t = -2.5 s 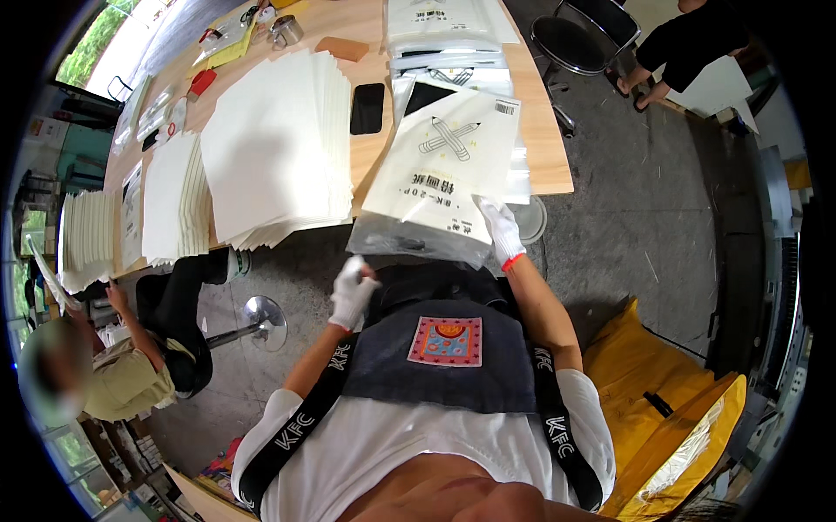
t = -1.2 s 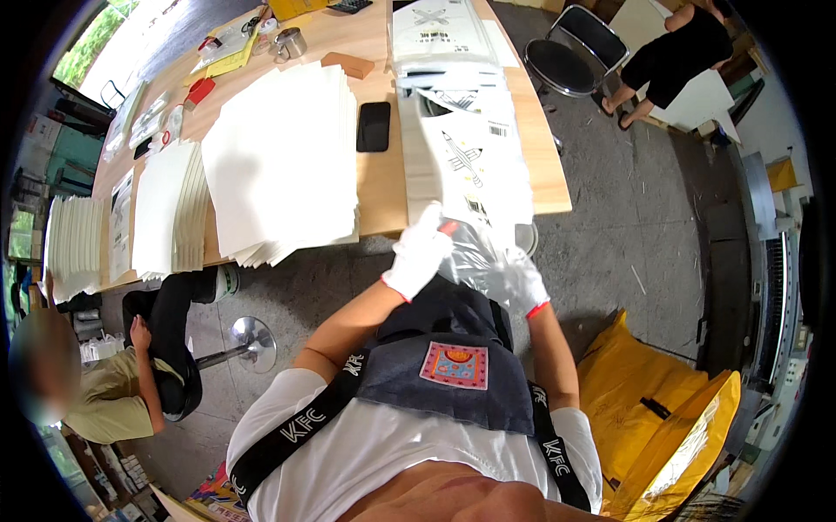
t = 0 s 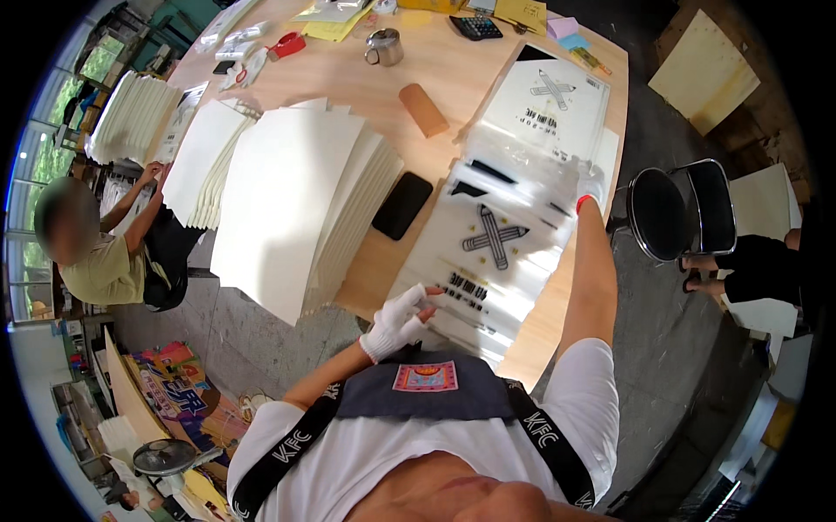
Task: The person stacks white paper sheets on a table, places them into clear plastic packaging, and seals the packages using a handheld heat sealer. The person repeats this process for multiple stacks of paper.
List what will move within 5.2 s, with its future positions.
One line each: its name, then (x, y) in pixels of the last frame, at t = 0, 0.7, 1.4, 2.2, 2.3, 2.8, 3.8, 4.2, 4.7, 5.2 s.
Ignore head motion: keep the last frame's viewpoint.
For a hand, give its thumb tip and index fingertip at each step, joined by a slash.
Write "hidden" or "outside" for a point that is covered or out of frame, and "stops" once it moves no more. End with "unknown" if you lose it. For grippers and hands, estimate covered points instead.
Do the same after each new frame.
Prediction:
clear plastic bag with pencil print: (486, 257) (486, 257) (494, 252) (476, 280) (479, 284) (418, 332) (388, 341) (388, 341) (388, 341) (449, 325)
bundle of white paper sheets: hidden hidden hidden hidden hidden (239, 264) (263, 317) (268, 312) (387, 478) (424, 438)
left hand: (432, 311)/(433, 298) (452, 330)/(452, 325) (462, 247)/(478, 232) (466, 289)/(482, 279) (471, 317)/(488, 310) (350, 368)/(346, 361) (246, 296)/(272, 298) (250, 321)/(255, 290) (349, 420)/(361, 378) (469, 324)/(507, 299)
right hand: (581, 162)/(595, 164) (467, 384)/(471, 372) (473, 328)/(477, 323) (467, 348)/(466, 340) (451, 299)/(466, 283) (373, 376)/(375, 374) (334, 382)/(347, 376) (321, 325)/(320, 296) (392, 438)/(408, 422) (431, 443)/(445, 440)

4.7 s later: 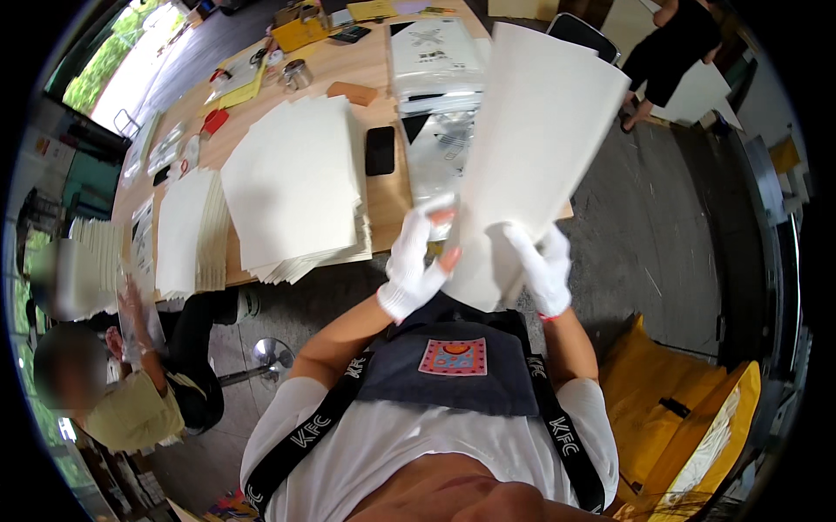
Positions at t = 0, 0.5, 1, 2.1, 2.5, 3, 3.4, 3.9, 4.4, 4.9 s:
clear plastic bag with pencil print: (440, 159) (473, 153) (496, 166) (461, 203) (453, 229) (461, 205) (469, 37) (422, 18) (424, 52) (428, 51)
bundle of white paper sheets: (529, 163) (527, 208) (512, 217) (461, 226) (453, 227) (460, 197) (468, 24) (422, 11) (424, 46) (427, 48)
left hand: (462, 255)/(444, 202) (484, 132)/(492, 107) (487, 269)/(498, 272) (405, 271)/(399, 275) (401, 314)/(396, 312) (390, 273)/(379, 280) (421, 268)/(413, 273) (445, 228)/(437, 231) (452, 237)/(444, 234) (472, 237)/(471, 223)
right hand: (508, 231)/(507, 216) (541, 283)/(549, 270) (530, 228)/(516, 222) (515, 287)/(524, 286) (514, 319)/(506, 311) (512, 261)/(505, 249) (539, 66)/(535, 59) (458, 32)/(458, 35) (467, 67)/(485, 61) (516, 206)/(519, 195)

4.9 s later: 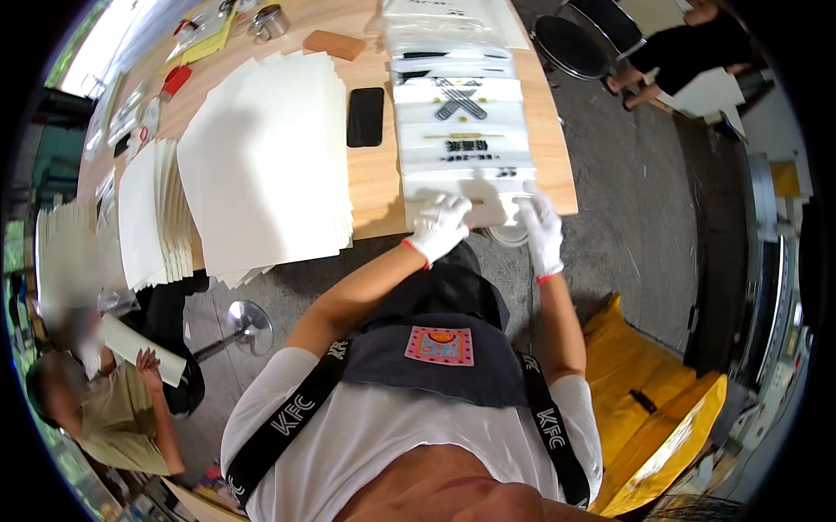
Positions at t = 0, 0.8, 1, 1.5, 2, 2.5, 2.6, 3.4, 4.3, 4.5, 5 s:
clear plastic bag with pencil print: (462, 133) (463, 132) (481, 129) (481, 139) (431, 172) (431, 172) (431, 172) (431, 172) (481, 160) (487, 162) (447, 184)
bundle of white paper sheets: hidden hidden hidden (258, 173) (258, 173) (315, 205) (329, 225) (510, 166) (495, 176) (501, 170) (450, 210)
left hand: (466, 226)/(466, 210) (438, 124)/(445, 118) (457, 110)/(464, 97) (469, 170)/(477, 141) (356, 290)/(357, 290) (283, 290)/(304, 273) (268, 297)/(294, 274) (456, 283)/(450, 223) (529, 269)/(543, 268) (550, 266)/(555, 266) (408, 258)/(401, 256)
right hand: (522, 203)/(525, 187) (471, 167)/(469, 167) (492, 194)/(491, 206) (471, 184)/(475, 177) (329, 234)/(355, 250) (392, 272)/(398, 276) (418, 294)/(422, 278) (501, 254)/(505, 237) (512, 202)/(515, 192) (482, 227)/(486, 205) (520, 245)/(532, 229)

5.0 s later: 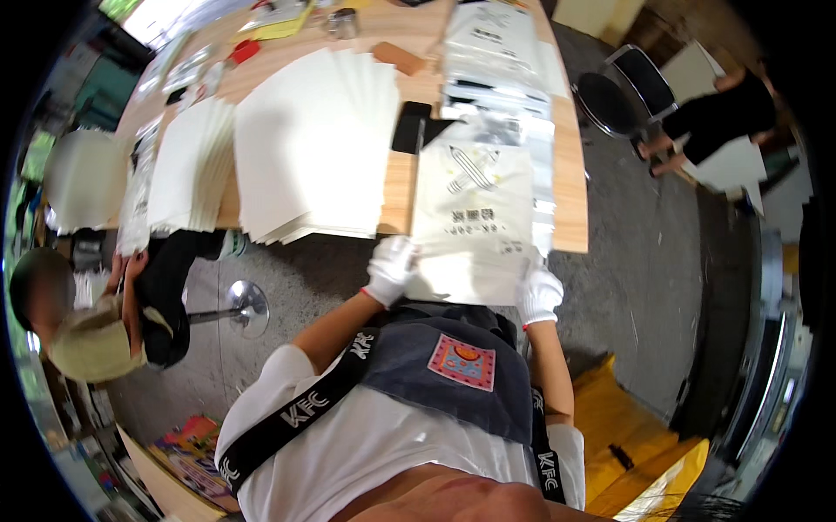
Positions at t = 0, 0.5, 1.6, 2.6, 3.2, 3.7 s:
clear plastic bag with pencil print: (473, 196) (475, 229) (495, 40) (484, 34) (504, 39) (504, 39)
bundle of white paper sheets: (470, 222) (474, 229) (497, 30) (486, 28) (506, 35) (506, 35)
clear plastic bag with pencil print: hidden (496, 147) (496, 147) (496, 147) (496, 147) (503, 162)
left hand: (423, 260)/(417, 256) (404, 282)/(393, 283) (526, 200)/(520, 195) (474, 227)/(472, 221) (494, 221)/(488, 219) (494, 139)/(498, 130)
right hand: (528, 271)/(542, 257) (515, 330)/(499, 331) (552, 98)/(557, 85) (519, 71)/(535, 67) (556, 233)/(555, 224) (511, 228)/(514, 238)

